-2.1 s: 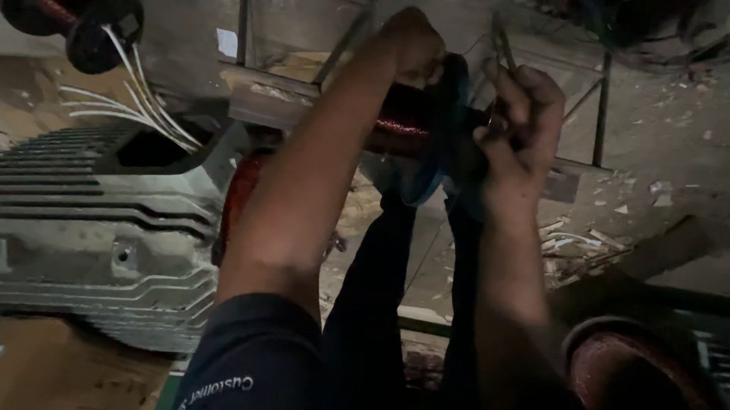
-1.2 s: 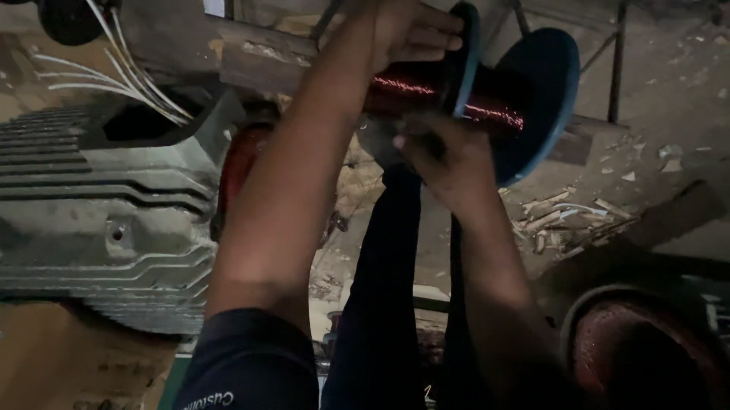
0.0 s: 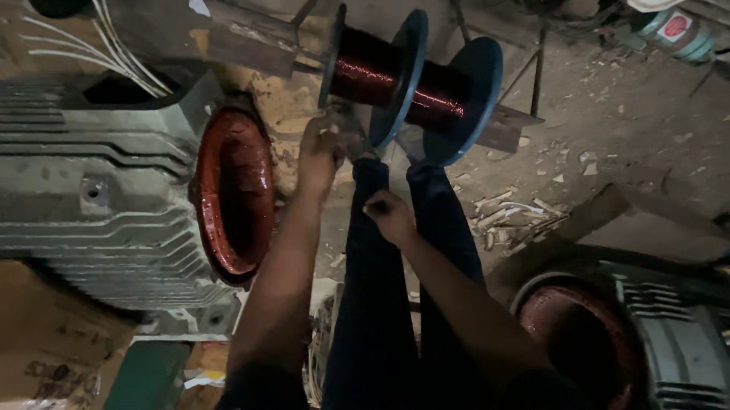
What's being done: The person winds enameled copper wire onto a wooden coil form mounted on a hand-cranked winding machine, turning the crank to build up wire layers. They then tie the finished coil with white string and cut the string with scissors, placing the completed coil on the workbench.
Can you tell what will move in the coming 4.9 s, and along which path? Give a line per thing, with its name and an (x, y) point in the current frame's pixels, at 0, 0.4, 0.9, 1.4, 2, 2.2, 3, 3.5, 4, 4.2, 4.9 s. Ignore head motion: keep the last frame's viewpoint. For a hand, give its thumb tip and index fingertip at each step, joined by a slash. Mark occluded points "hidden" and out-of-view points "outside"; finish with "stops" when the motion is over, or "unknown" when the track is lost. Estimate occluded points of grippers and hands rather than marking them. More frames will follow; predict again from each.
black cloth pad: (378, 210) (378, 212) (372, 219) (380, 234) (403, 180) (403, 186) (431, 331) outside outside outside outside
enameled copper wire strand: hidden hidden hidden hidden (379, 167) (376, 172) hidden hidden outside outside outside
left hand: (331, 127)/(337, 117) (354, 194)/(367, 188) (361, 207)/(366, 198) (373, 215)/(377, 218) (355, 207)/(358, 203) (351, 205)/(348, 195) (378, 391)/(345, 364) outside outside outside outside
right hand: (367, 211)/(371, 206) (368, 216)/(367, 206) (366, 222)/(369, 213) (376, 242)/(378, 232) (398, 151)/(395, 148) (396, 156)/(404, 162) (426, 324)/(419, 316) outside outside outside outside

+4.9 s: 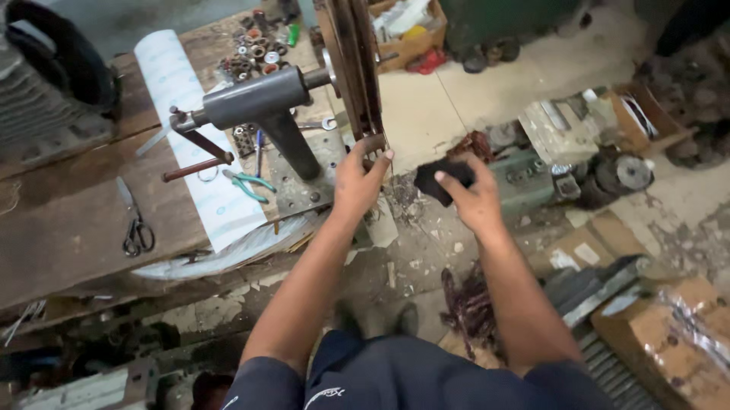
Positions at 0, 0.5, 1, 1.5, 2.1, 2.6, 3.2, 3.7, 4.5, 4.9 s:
black cloth pad: (440, 179) (422, 129) (372, 132) (374, 115) (378, 113) (384, 118) (401, 204) (404, 230) stops
wooden coil form: (351, 63) (351, 63) (351, 63) (351, 63) (351, 63) (366, 43) (381, 55) (358, 80) (370, 62) (353, 65)
metal crank handle of the winding machine: (205, 148) (205, 148) (205, 148) (205, 148) (205, 148) (223, 137) (224, 138) (207, 171) (186, 131) (210, 166)
enameled copper wire strand: (399, 173) (395, 151) (392, 164) (406, 168) (405, 167) (408, 165) (409, 157) (410, 200) (402, 177) (404, 199)
left hand: (389, 154)/(378, 140) (388, 143)/(388, 139) (394, 169)/(398, 171) (412, 194)/(413, 196) (414, 204)/(415, 206) (236, 178)/(201, 152) (227, 155)/(213, 162) (201, 208)/(195, 216) (230, 161)/(195, 120) (223, 211)/(205, 200)
right hand: (441, 176)/(450, 167) (417, 118)/(431, 114) (381, 124)/(378, 109) (386, 103)/(386, 102) (388, 97)/(386, 95) (396, 106)/(395, 110) (412, 197)/(414, 198) (412, 224)/(413, 221) stops

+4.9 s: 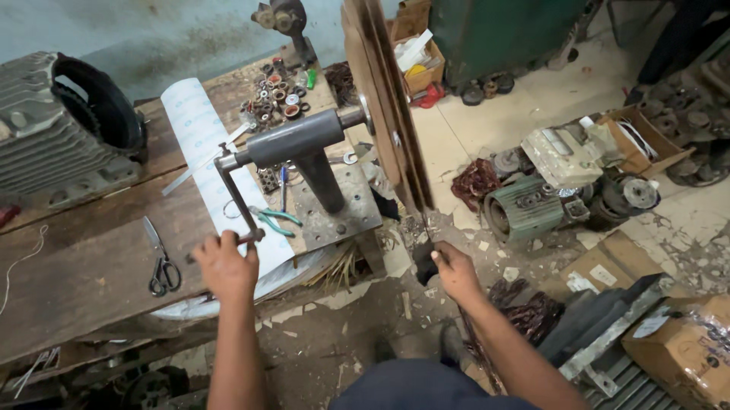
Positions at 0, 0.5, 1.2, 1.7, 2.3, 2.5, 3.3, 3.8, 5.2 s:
black cloth pad: (424, 261) (433, 267) (433, 267) (429, 271) (431, 276) stops
metal crank handle of the winding machine: (240, 203) (198, 129) (194, 177) (237, 179) (208, 134) (233, 177) (241, 190) (206, 134) (197, 134)
enameled copper wire strand: (427, 228) (431, 228) (430, 212) (426, 212) (429, 234) (423, 218) (426, 230) (428, 233) (431, 239)
left hand: (251, 246)/(234, 236) (166, 110)/(133, 89) (156, 190)/(149, 201) (262, 212)/(237, 194) (191, 139)/(161, 94) (257, 209)/(233, 189) (263, 228)/(239, 213) (196, 140)/(159, 100) (154, 104)/(122, 81)
right hand: (434, 253)/(435, 251) (441, 258)/(441, 254) (443, 260)/(442, 257) (438, 263)/(438, 259) (440, 268)/(441, 263) (437, 270)/(437, 268) (438, 272)/(437, 269) (440, 269)/(440, 264) (442, 270)/(443, 265)

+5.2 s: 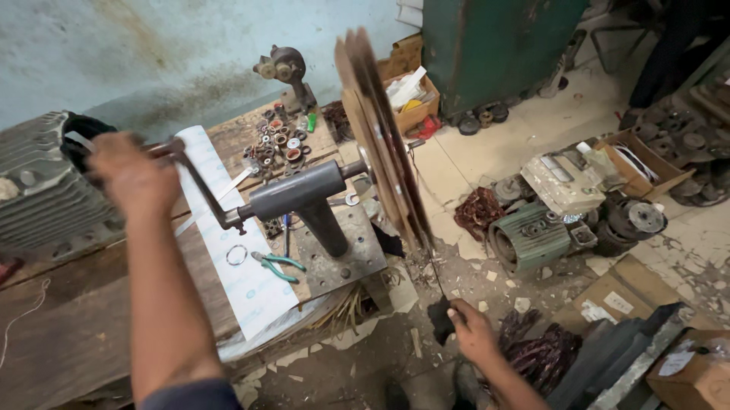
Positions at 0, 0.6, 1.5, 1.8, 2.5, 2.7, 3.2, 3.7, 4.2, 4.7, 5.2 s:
wooden coil form: (384, 146) (387, 133) (390, 153) (390, 156) (392, 154) (390, 134) (395, 162) (390, 138) (390, 144) (399, 146) (389, 152)
metal crank handle of the winding machine: (201, 186) (193, 208) (216, 187) (240, 259) (243, 258) (196, 215) (235, 262) (235, 223) (209, 184) (204, 231) (244, 249)
enameled copper wire strand: (438, 278) (437, 251) (440, 281) (438, 284) (440, 279) (437, 254) (442, 282) (436, 259) (440, 272) (437, 256) (438, 273)
left hand: (158, 158)/(129, 139) (148, 205)/(122, 209) (187, 168)/(167, 149) (247, 311)/(232, 306) (245, 304)/(231, 306) (141, 215)/(124, 237) (227, 322)/(217, 312) (259, 251)/(235, 230) (177, 167)/(152, 156) (154, 244)/(149, 265) (254, 296)/(241, 293)

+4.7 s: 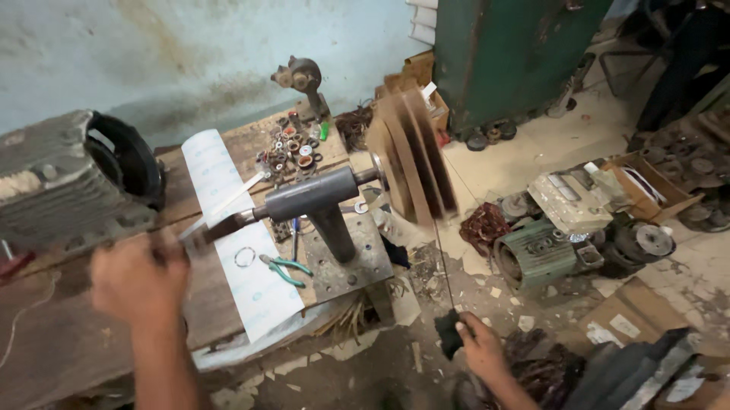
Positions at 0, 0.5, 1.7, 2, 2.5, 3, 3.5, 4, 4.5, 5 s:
wooden coil form: (411, 157) (400, 162) (403, 169) (409, 180) (392, 151) (398, 157) (410, 167) (394, 158) (399, 162) (413, 181)
metal crank handle of the winding machine: (217, 231) (253, 252) (238, 215) (229, 254) (250, 228) (223, 185) (221, 233) (254, 243) (229, 188) (220, 243)
enameled copper wire strand: (444, 268) (443, 285) (436, 275) (444, 290) (435, 271) (443, 287) (442, 275) (442, 281) (443, 285) (445, 278)
left hand: (168, 241)/(162, 261) (260, 299)/(247, 295) (256, 226)/(231, 198) (199, 297)/(187, 296) (269, 266)/(247, 244) (194, 161)/(163, 138) (168, 255)/(162, 273) (268, 287)/(247, 273) (216, 176)/(186, 155) (176, 266)/(166, 288)

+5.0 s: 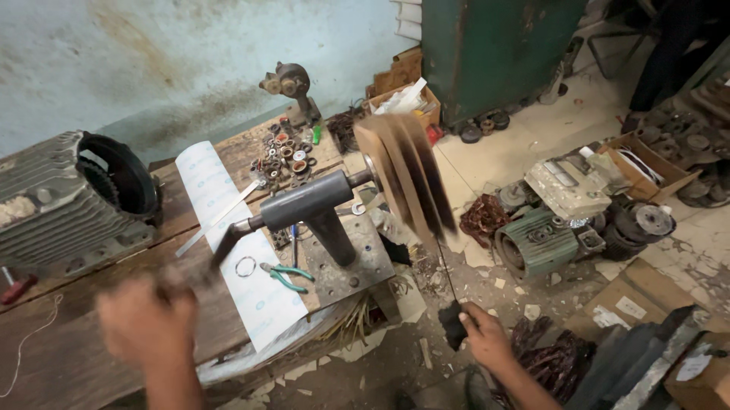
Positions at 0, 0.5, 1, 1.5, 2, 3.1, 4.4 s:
wooden coil form: (407, 179) (392, 166) (401, 173) (386, 148) (396, 168) (392, 165) (383, 146)
metal crank handle of the winding machine: (219, 254) (251, 263) (237, 216) (206, 210) (243, 270) (229, 201) (208, 205)
left hand: (176, 280)/(168, 304) (261, 314)/(247, 305) (230, 207)/(217, 187) (150, 195)/(130, 199) (239, 319)/(224, 318) (209, 180)/(201, 168) (165, 187)/(139, 186)

